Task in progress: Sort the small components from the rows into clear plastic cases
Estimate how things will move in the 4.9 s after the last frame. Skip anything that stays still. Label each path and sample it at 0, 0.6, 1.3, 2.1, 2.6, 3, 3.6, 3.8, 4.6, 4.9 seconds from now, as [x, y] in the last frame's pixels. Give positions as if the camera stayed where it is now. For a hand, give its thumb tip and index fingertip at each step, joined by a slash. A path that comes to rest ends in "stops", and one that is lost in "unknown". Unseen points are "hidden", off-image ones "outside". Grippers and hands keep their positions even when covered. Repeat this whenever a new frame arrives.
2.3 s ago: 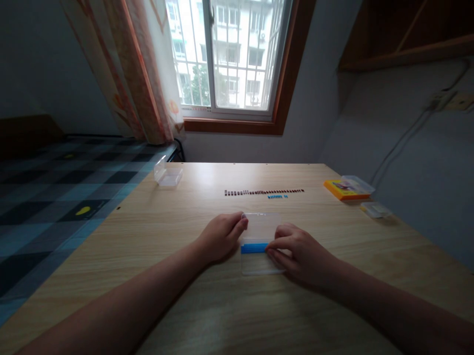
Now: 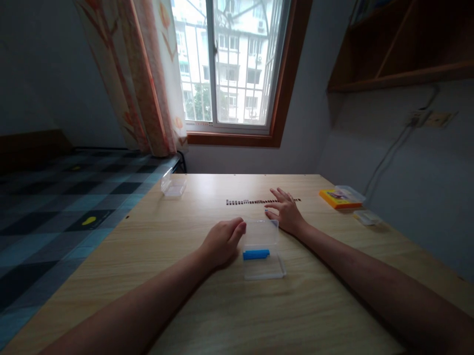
small blue component: [266, 207] [289, 201] [268, 259] stops
right hand: [268, 212]/[265, 209] [292, 205]/[288, 203] [272, 264]/[271, 272] [278, 263]/[275, 271] [277, 258]/[273, 266] [279, 261]/[275, 268] stops

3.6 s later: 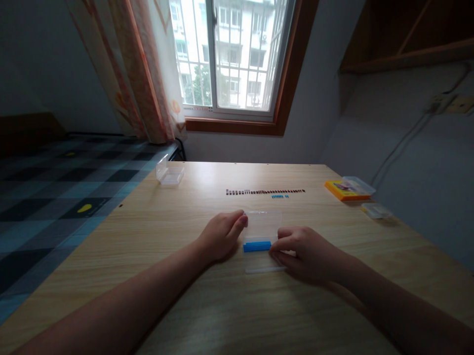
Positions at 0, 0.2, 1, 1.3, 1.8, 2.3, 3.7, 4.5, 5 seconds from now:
small blue component: [272, 196] [272, 196] [272, 196] [272, 196] [272, 196] [272, 196] [275, 199] [273, 242] [272, 250]
left hand: [246, 217]/[245, 230] [247, 216]/[245, 230] [247, 217]/[245, 230] [246, 218]/[245, 231] [246, 217]/[245, 230] [244, 215]/[243, 220] stops
right hand: [277, 255]/[277, 264] [277, 255]/[277, 263] [279, 254]/[276, 262] [277, 254]/[278, 264] [278, 253]/[277, 262] [291, 205]/[286, 206] [279, 203]/[275, 203] [275, 244]/[272, 248] [279, 253]/[274, 261]

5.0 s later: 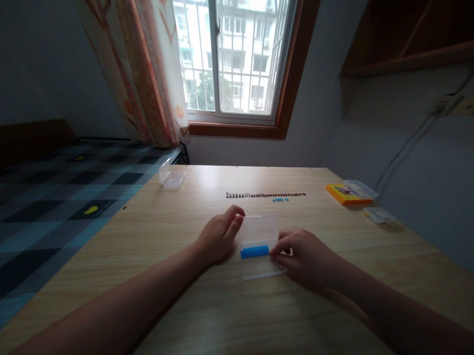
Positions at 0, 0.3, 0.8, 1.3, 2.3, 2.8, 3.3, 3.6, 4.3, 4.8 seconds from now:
right hand: [277, 257]/[273, 265] [278, 256]/[272, 261] [280, 258]/[276, 269] [278, 256]/[278, 268] [276, 254]/[274, 264] [278, 238]/[272, 240] [288, 210]/[283, 198] [278, 211]/[274, 198] [277, 208]/[273, 204] [285, 210]/[277, 207]

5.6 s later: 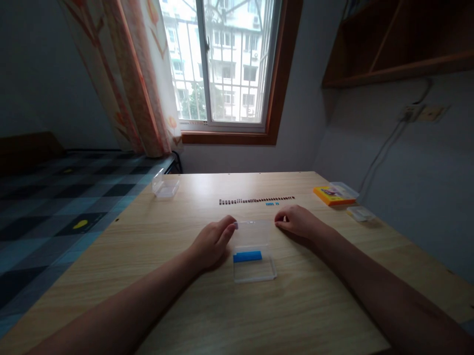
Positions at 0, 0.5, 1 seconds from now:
small blue component: [276, 221] [282, 224] [286, 225]
right hand: [278, 223]/[276, 226] [286, 226]/[282, 230] [291, 228]/[287, 232]

